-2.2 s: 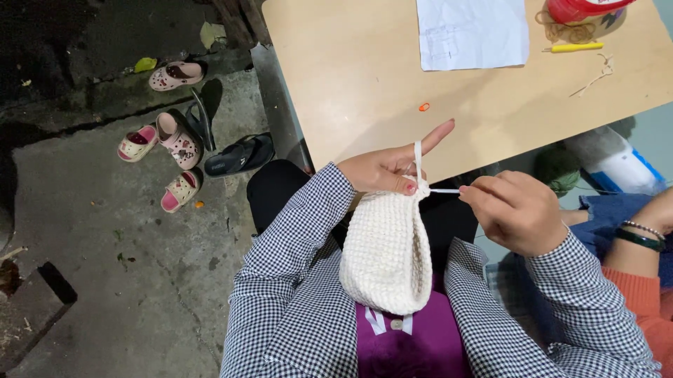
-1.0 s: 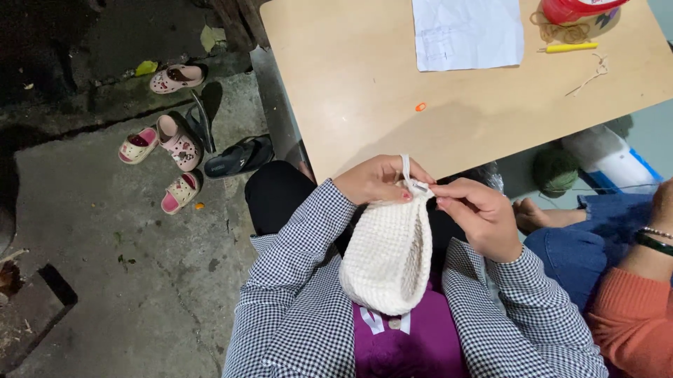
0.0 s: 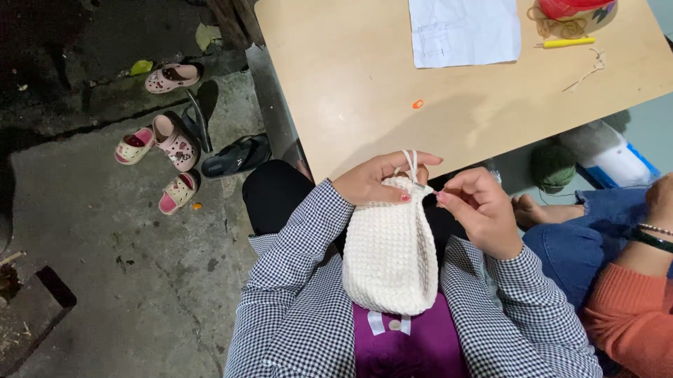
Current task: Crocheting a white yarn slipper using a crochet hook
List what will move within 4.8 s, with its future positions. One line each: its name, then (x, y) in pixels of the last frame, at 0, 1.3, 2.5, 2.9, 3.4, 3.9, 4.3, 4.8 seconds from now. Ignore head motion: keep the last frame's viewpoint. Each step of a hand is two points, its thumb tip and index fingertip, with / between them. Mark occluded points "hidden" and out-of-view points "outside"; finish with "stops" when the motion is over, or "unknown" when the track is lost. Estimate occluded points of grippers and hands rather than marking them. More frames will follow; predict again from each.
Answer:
white crocheted slipper: (390, 252) (392, 263) (393, 262) (396, 255) (395, 261) (401, 253) (435, 149) (432, 150)
pink-handled crochet hook: (440, 195) (456, 198) (464, 206) (441, 195) (451, 223) (445, 217) (442, 170) (410, 169)
left hand: (410, 199)/(434, 160) (417, 214)/(452, 152) (424, 212)/(457, 167) (425, 206)/(445, 176) (417, 214)/(422, 204) (417, 208)/(411, 170) (407, 178)/(393, 129) (368, 169)/(354, 131)
right hand: (442, 194)/(449, 185) (464, 203)/(457, 199) (474, 210)/(467, 204) (444, 200)/(434, 187) (452, 228)/(448, 216) (417, 225)/(441, 206) (427, 174)/(429, 151) (381, 172)/(390, 157)

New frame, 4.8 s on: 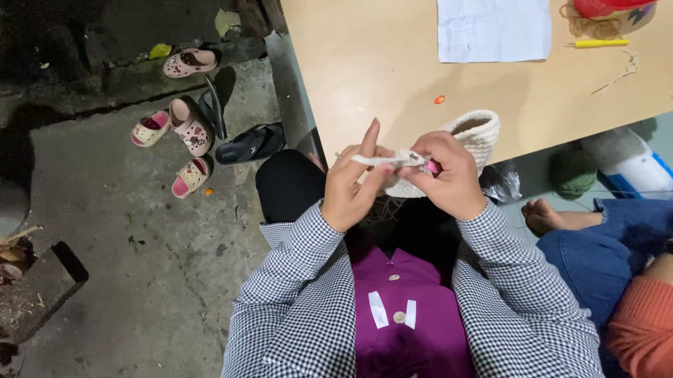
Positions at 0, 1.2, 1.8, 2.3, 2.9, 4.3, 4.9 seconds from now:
white crocheted slipper: (454, 147) (446, 152) (432, 167) (423, 184) (421, 191) (414, 222) (443, 147)
pink-handled crochet hook: (429, 166) (419, 153) (413, 160) (422, 163) (418, 176) (445, 194) (469, 157)
left hand: (387, 163)/(377, 123) (402, 156)/(394, 132) (387, 167)/(383, 172) (395, 170)/(391, 137) (404, 174)/(405, 150) (411, 207)/(415, 199) (449, 169)/(473, 109)
right hand: (399, 167)/(410, 152) (422, 165)/(414, 135) (414, 170)/(409, 142) (423, 169)/(423, 150) (419, 185)/(418, 166) (454, 196)/(453, 191) (469, 161)/(472, 151)

